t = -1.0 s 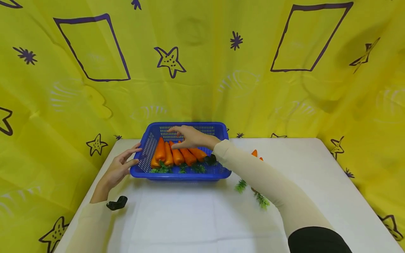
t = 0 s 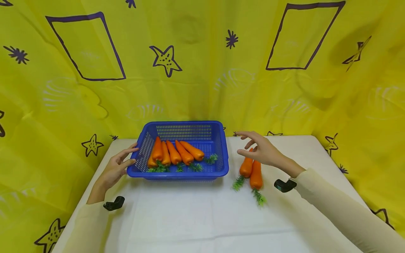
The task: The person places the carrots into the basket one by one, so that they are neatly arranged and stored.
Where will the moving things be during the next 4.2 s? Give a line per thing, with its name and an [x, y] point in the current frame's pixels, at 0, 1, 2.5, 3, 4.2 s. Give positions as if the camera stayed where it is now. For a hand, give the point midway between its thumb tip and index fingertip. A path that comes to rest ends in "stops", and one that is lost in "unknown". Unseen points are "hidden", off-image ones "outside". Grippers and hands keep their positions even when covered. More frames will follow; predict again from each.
orange carrot with green leaves: [256, 176] [256, 176] [259, 176] [264, 169] [245, 143]
right hand: [240, 143] [258, 162] [257, 169] [262, 161] [243, 137]

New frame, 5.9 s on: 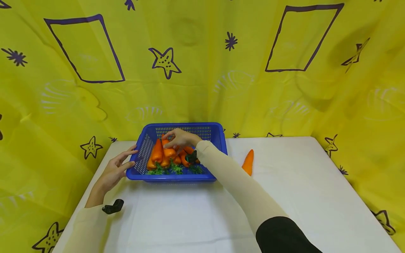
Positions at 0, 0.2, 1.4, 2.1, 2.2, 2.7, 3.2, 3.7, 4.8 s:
right hand: [166, 144] [166, 145] [164, 147] [177, 141] [185, 140] [212, 138] [242, 143] [251, 149] [249, 160]

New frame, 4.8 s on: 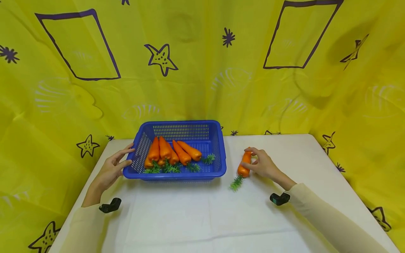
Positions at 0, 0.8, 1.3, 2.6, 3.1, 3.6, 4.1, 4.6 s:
orange carrot with green leaves: [245, 164] [243, 163] [243, 163] [249, 156] [252, 151] [236, 140] [207, 136] [188, 140]
right hand: [247, 158] [243, 160] [242, 160] [248, 154] [251, 149] [236, 138] [205, 133] [185, 137]

